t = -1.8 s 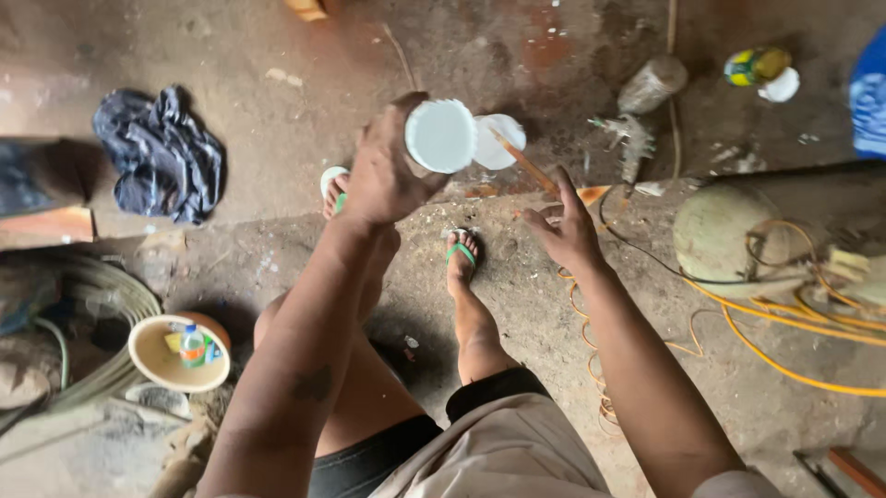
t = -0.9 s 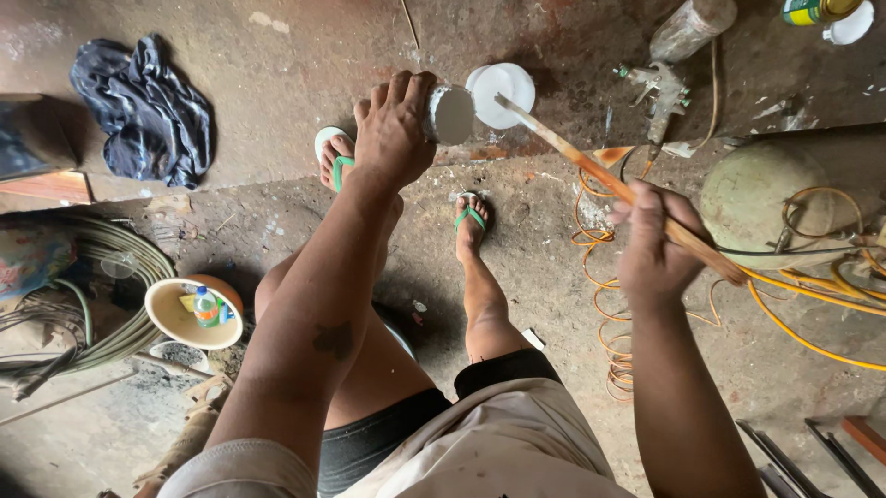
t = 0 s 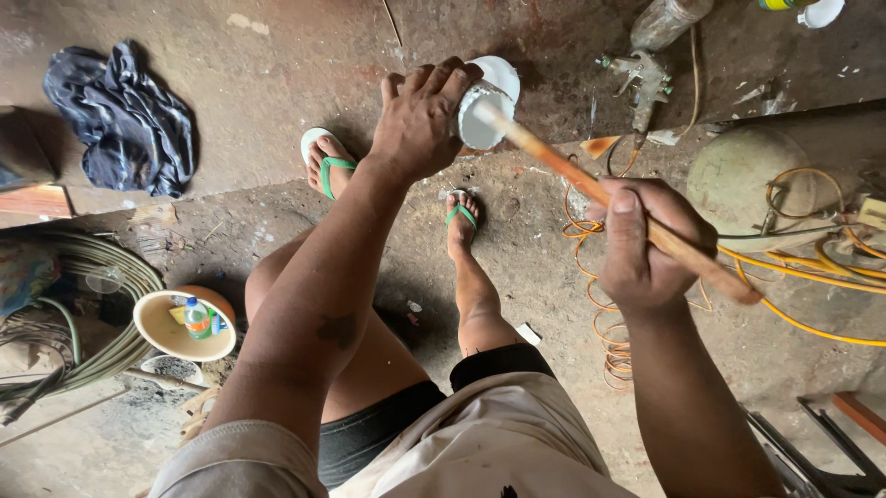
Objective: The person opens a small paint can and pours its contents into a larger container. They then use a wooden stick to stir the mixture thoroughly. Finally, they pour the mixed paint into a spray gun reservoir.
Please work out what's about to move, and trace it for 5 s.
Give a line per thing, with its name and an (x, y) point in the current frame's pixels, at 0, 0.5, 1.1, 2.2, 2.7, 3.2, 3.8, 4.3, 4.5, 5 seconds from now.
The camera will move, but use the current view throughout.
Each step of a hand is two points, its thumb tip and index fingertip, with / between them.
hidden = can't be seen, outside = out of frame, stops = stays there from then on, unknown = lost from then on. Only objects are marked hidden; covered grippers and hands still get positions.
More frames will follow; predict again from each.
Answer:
small open tin can of white paint: (478, 115) (471, 99) (473, 98) (465, 101) (459, 95) (467, 96) (462, 93) (471, 94) (478, 91) (477, 86)
wooden stirring stick: (616, 203) (614, 211) (658, 213) (589, 236) (592, 234) (632, 198) (624, 211) (603, 234) (635, 213) (600, 224)
left hand: (470, 136)/(461, 72) (462, 116)/(458, 50) (454, 104)/(462, 44) (466, 152)/(454, 64) (450, 148)/(443, 66) (469, 143)/(464, 55) (469, 120)/(458, 36) (457, 96)/(465, 38) (449, 86)/(473, 32) (475, 120)/(460, 32)
right hand: (635, 194)/(615, 193) (615, 184)/(605, 181) (674, 201)/(657, 196) (574, 212)/(569, 201) (584, 265)/(584, 238) (624, 178)/(615, 171) (600, 168)/(597, 158) (593, 203)/(594, 195) (631, 187)/(617, 184) (606, 209)/(604, 198)

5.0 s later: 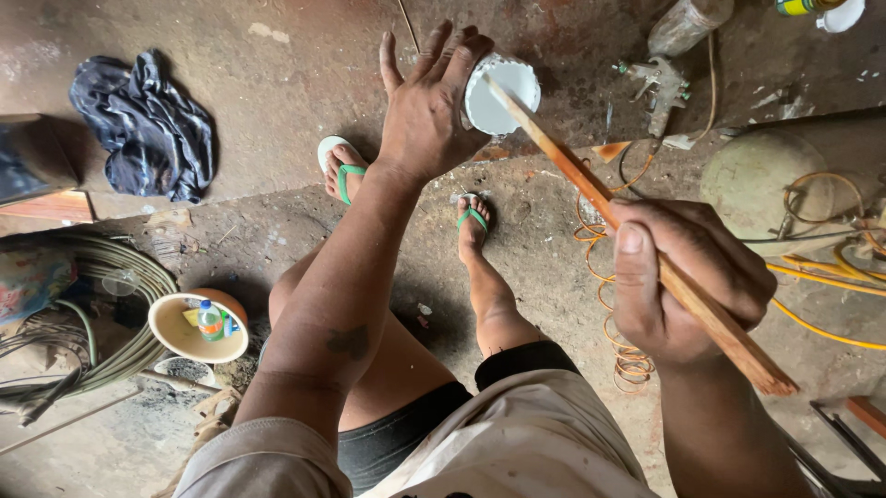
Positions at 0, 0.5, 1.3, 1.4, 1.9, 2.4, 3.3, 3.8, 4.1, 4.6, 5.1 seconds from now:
small open tin can of white paint: (498, 94) (501, 88) (499, 80) (500, 78) (508, 84) (508, 82) (517, 83) (518, 84) stops
wooden stirring stick: (634, 235) (670, 239) (646, 247) (638, 256) (676, 275) (686, 287) (684, 236) (688, 259) (713, 271) (717, 182) (684, 236)
left hand: (496, 127)/(484, 41) (495, 125)/(489, 39) (487, 96)/(481, 6) (485, 94)/(484, 11) (466, 84)/(500, 17) (483, 78)/(496, 13) (494, 86)/(505, 21) (478, 68)/(509, 15) (487, 68)/(522, 20) (508, 86)/(514, 20) (496, 100)/(517, 26)
right hand: (641, 220)/(638, 209) (654, 199)/(648, 190) (642, 224)/(644, 206) (631, 228)/(629, 214) (666, 255)/(666, 236) (696, 270)/(688, 253) (698, 230)/(679, 217) (724, 266)/(702, 257) (744, 277)/(727, 265) (859, 234)/(824, 236) (699, 217)/(683, 210)

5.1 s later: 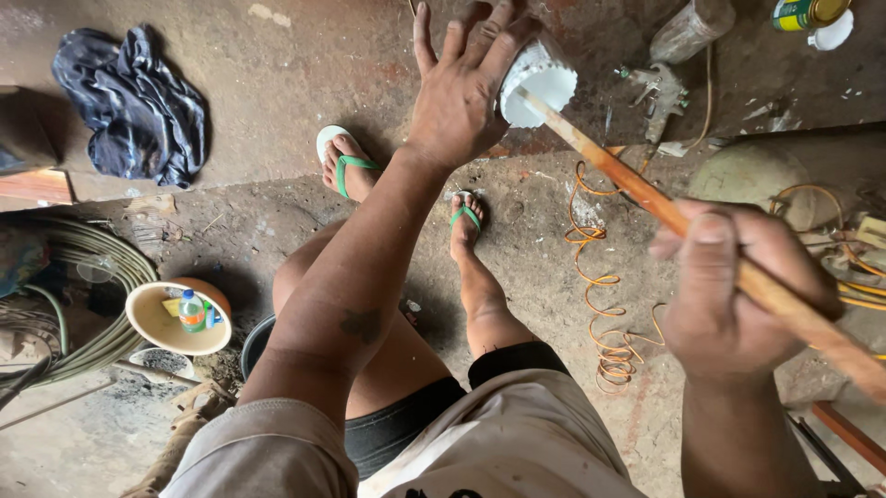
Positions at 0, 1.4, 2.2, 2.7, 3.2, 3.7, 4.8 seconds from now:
small open tin can of white paint: (534, 80) (523, 111) (498, 136) (492, 141) (500, 127) (498, 134) (521, 94)
wooden stirring stick: (699, 238) (703, 250) (705, 226) (687, 216) (675, 243) (664, 252) (716, 311)
left hand: (504, 97)/(531, 23) (494, 157)/(520, 67) (463, 160)/(507, 98) (462, 156)/(501, 97) (461, 149)/(512, 84) (460, 153)/(510, 90) (541, 138)/(530, 48)
right hand: (717, 220)/(697, 213) (701, 243)/(694, 231) (725, 241)/(719, 231) (706, 220)/(690, 210) (703, 251)/(689, 243) (676, 258)/(675, 247) (700, 258)/(695, 253)

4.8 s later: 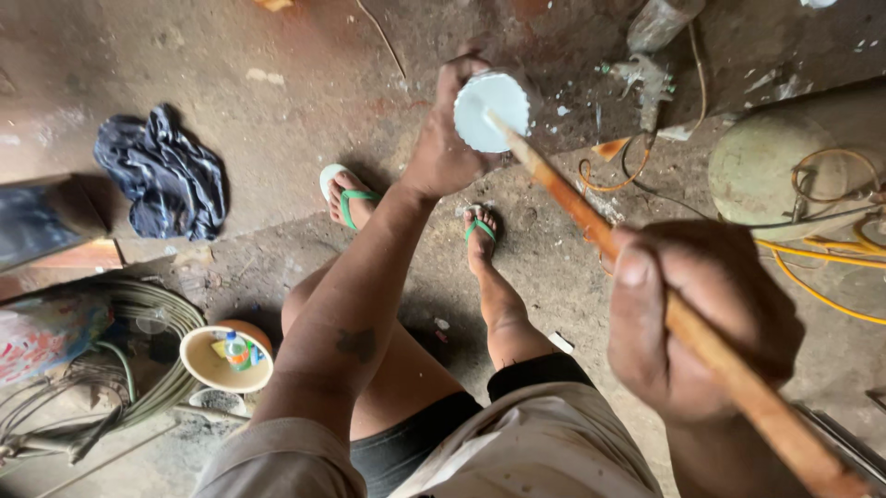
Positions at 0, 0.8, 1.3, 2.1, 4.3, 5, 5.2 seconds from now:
small open tin can of white paint: (490, 111) (474, 72) (484, 96) (464, 129) (318, 169) stops
wooden stirring stick: (664, 302) (643, 309) (678, 297) (585, 158) hidden hidden hidden
dark blue rag: (162, 176) (162, 176) (162, 176) (162, 176) (192, 211) (387, 298) (387, 294)
left hand: (518, 148)/(489, 68) (510, 98)/(436, 34) (474, 126)/(446, 55) (471, 169)/(441, 119) (204, 228)/(194, 224) (414, 319)/(413, 293) (384, 320)/(391, 292)
right hand: (640, 250)/(639, 246) (677, 327)/(679, 306) (687, 291)/(682, 277) (573, 142)/(573, 147) unknown

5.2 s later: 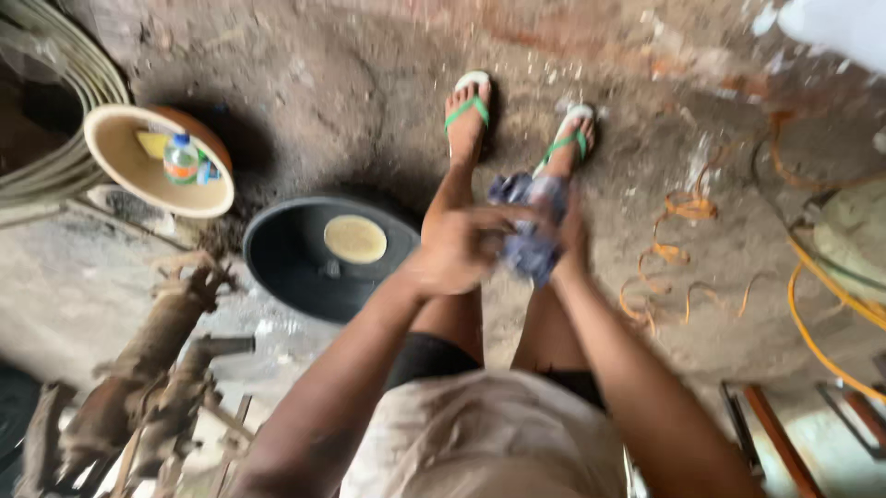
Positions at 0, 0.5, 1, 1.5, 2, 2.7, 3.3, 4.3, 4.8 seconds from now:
small open tin can of white paint: outside outside outside (806, 58) outside outside outside outside outside
dark blue rag: (529, 224) (517, 201) (661, 131) outside stops
left hand: (481, 243)/(507, 209) (424, 139)/(404, 99) outside (660, 121)/outside outside outside (760, 139)/(769, 9) outside outside
right hand: (514, 184)/(534, 182) (543, 159)/(538, 158) (684, 99)/(725, 65) (683, 29)/outside (779, 212)/(783, 200) outside outside outside unknown

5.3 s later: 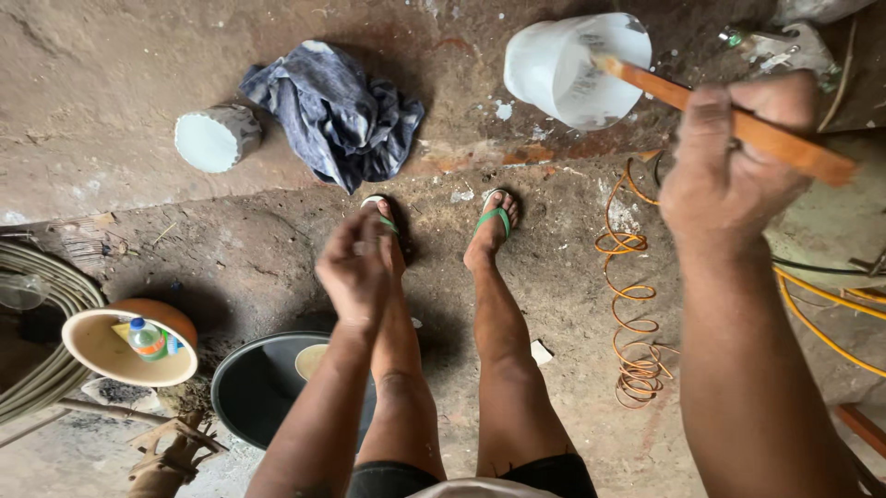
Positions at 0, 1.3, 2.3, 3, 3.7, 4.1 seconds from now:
wooden stirring stick: (720, 116) (607, 74) stops
metal spray gun with paint cup: (796, 41) (727, 296) (730, 250) (711, 106) (752, 77) (736, 70)
round metal spray gun cup lid: hidden (789, 259) (606, 85) hidden hidden hidden
left hand: (373, 217)/(374, 205) (785, 297)/(858, 219) (605, 89)/(564, 71) (432, 286)/(428, 279) (403, 280)/(408, 269) (438, 224)/(435, 203)
right hand: (689, 95)/(698, 110) (662, 305)/(691, 281) (682, 260)/(700, 243) (730, 219)/(729, 135) (799, 204)/(776, 102) (786, 204)/(764, 98)

